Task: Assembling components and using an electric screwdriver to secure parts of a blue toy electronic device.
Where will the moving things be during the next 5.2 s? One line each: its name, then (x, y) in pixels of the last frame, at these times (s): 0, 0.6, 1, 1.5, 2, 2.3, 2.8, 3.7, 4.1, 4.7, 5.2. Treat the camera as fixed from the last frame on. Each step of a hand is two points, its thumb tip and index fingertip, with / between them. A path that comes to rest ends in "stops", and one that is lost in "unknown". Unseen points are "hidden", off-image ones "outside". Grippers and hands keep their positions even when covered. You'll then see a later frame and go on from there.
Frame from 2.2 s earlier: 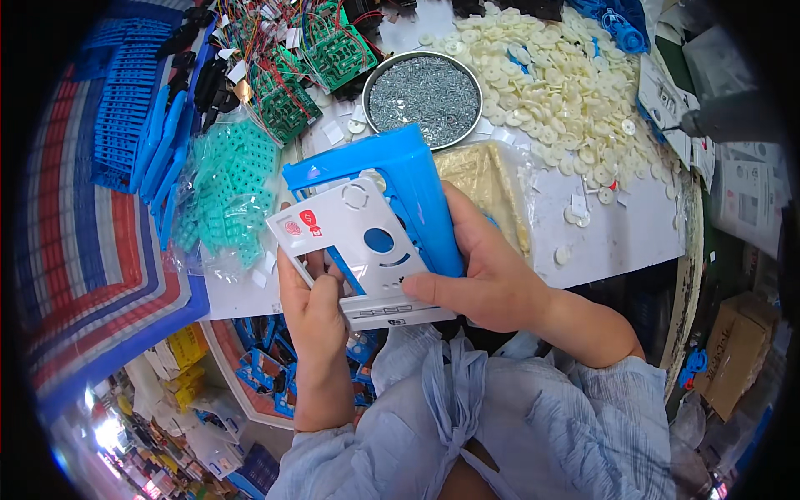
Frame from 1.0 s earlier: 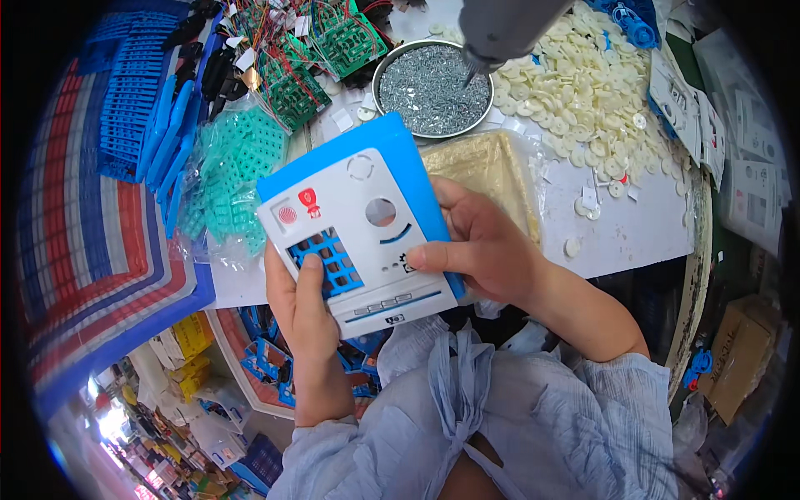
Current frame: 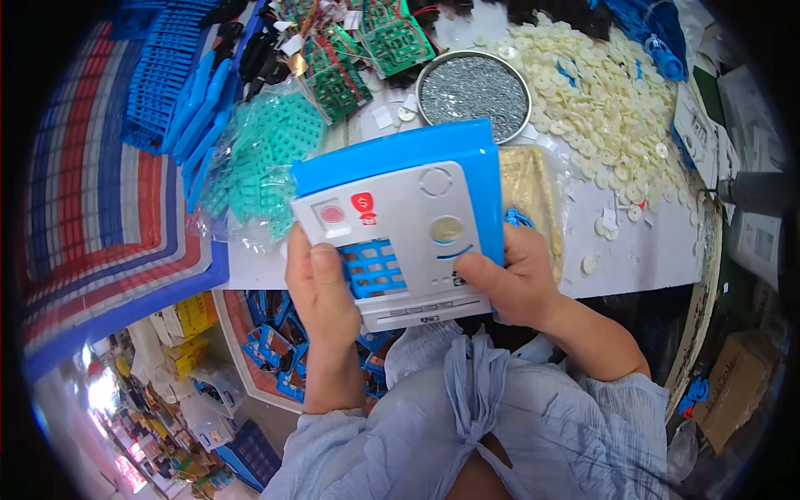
blue plastic toy housing: (406, 210) (442, 206) (440, 182) (440, 179) (430, 189) (427, 201) (414, 321) (479, 234) (485, 222) stops
white printed faceplate: (392, 245) (422, 241) (420, 212) (417, 212) (405, 226) (398, 236) (383, 318) (475, 228) (479, 216) (479, 212) (483, 185)
small blue plastic latch: (516, 220) (516, 220) (516, 220) (516, 220) (516, 220) (516, 220) (516, 220) (512, 243) (516, 224) stops
left hand: (325, 244)/(331, 207) (308, 186)/(362, 198) (327, 210)/(373, 203) (296, 186)/(359, 178) (279, 179)/(344, 158) (280, 176)/(349, 170) (346, 201)/(408, 188) (423, 223)/(403, 172) (436, 216)/(407, 171) (477, 260)/(487, 214) (474, 255)/(488, 212)
right hand: (455, 266)/(437, 243) (472, 267)/(462, 244) (465, 242)/(458, 219) (464, 263)/(456, 227) (454, 275)/(455, 236) (438, 295)/(436, 250) (510, 296)/(501, 260) (539, 236)/(544, 185) (537, 208)/(528, 185) (536, 229)/(527, 201) (584, 147)/(585, 140)

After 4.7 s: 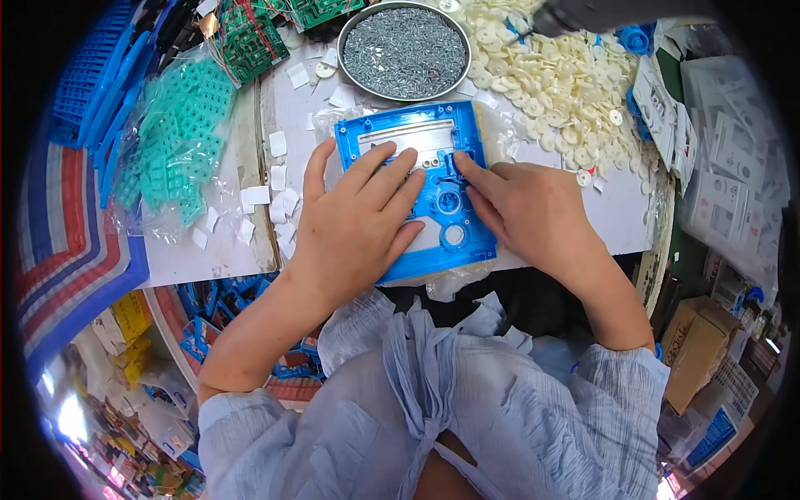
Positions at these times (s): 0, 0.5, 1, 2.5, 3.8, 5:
white printed faceplate: (410, 175) (414, 145) stops
gray electric screwdriver: (600, 12) (600, 12) (600, 12) (600, 12) (600, 12) (696, 123)
cream plastic disc: hidden hidden (528, 105) (449, 205) stops
left hand: (408, 229)/(419, 176) (404, 223)/(421, 174) (420, 224)/(435, 185) (408, 229)/(434, 208) (412, 228)/(446, 210) (412, 46)/(392, 48)
right hand: (475, 193)/(465, 163) (533, 107)/(534, 100) (521, 104)/(531, 97) (457, 205)/(478, 208) (680, 120)/(680, 99) (738, 126)/(686, 34)

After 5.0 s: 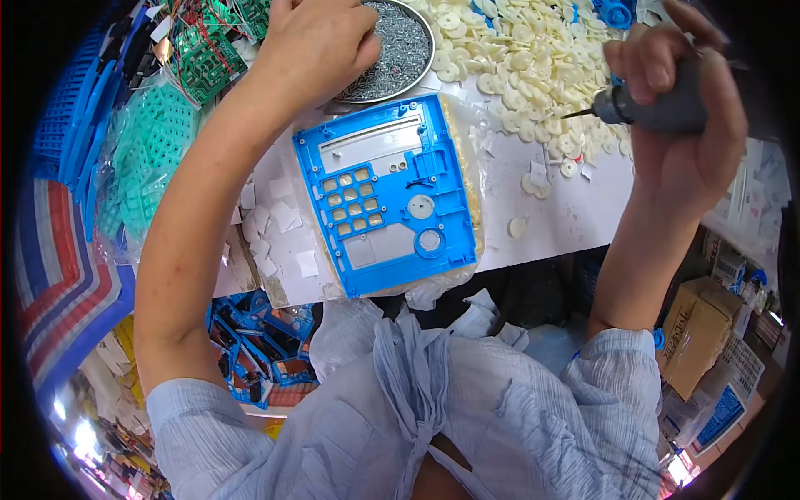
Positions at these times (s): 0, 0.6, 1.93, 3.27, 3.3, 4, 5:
gray electric screwdriver: (688, 100) (682, 252) (630, 229) (697, 105) (696, 106) (702, 90) (702, 90)
teal rubber keypad: hidden hidden hidden hidden hidden (332, 268) (351, 212)
left hand: (369, 44)/(349, 48) (430, 241)/(433, 236) (409, 256)/(417, 220) (184, 129)/(180, 110) (182, 133)/(179, 113) (323, 266)/(307, 240) (328, 265)/(329, 249)
right hand: (738, 105)/outside (625, 363)/(660, 205) (428, 255)/(451, 202) (653, 83)/(634, 13) (654, 79)/(639, 12) (355, 304)/(301, 254) (368, 206)/(353, 178)

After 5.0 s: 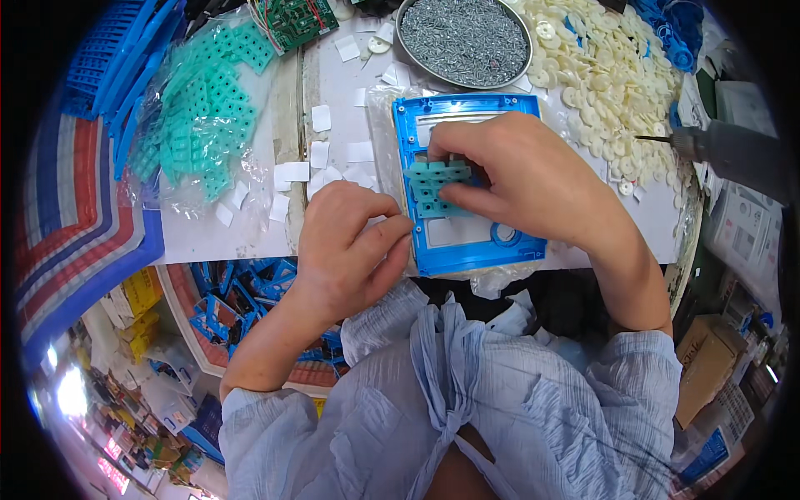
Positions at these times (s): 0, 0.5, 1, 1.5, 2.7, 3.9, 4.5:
brown and green wired circuit board: hidden hidden hidden hidden outside outside (238, 19)
left hand: (397, 240)/(408, 223) (402, 240)/(421, 218) (398, 244)/(411, 221) (393, 253)/(415, 222) (381, 2)/outside (318, 34)/(290, 35) (220, 39)/(237, 23)
right hand: (455, 186)/(445, 157) (469, 226)/(456, 154) (468, 279)/(449, 186) (486, 293)/(466, 202) (496, 269)/(484, 203) outside outside/(381, 10)

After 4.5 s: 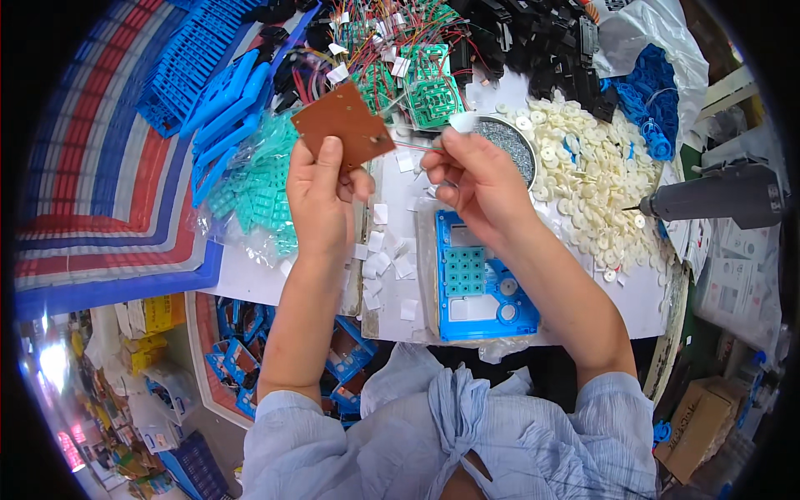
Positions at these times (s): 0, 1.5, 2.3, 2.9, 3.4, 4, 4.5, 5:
brown and green wired circuit board: (342, 129) (407, 262) (483, 281) (476, 270) (472, 271) (467, 271) stops
left hand: (329, 140)/(339, 130) (390, 274)/(394, 248) (451, 372)/(437, 299) (449, 394)/(452, 337) (428, 332)/(439, 295) (438, 344)/(454, 295) (432, 321)/(449, 292) (497, 169)/(493, 161)
right hand: (448, 132)/(436, 146) (565, 329)/(550, 327) (493, 274)/(481, 246) (484, 258)/(473, 231) (482, 256)/(473, 228) (482, 341)/(480, 278) (482, 347)/(479, 292) (477, 351)/(476, 297)

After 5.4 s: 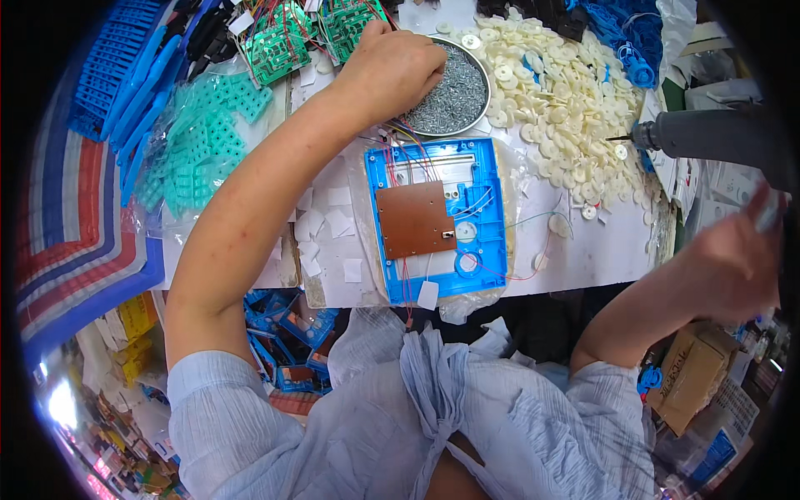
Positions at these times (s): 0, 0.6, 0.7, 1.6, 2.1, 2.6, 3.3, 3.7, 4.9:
gray electric screwdriver: (722, 136) (686, 195) (678, 195) (700, 194) (645, 191) (616, 192) (666, 234) (679, 229) (588, 313)
left hand: (439, 77)/(429, 74) (475, 211)/(473, 205) (475, 213)/(473, 207) (451, 77)/(440, 72) (425, 189)/(422, 177) (409, 259)/(406, 245) (439, 244)/(437, 239) (461, 225)/(465, 217) (407, 187)/(401, 172)

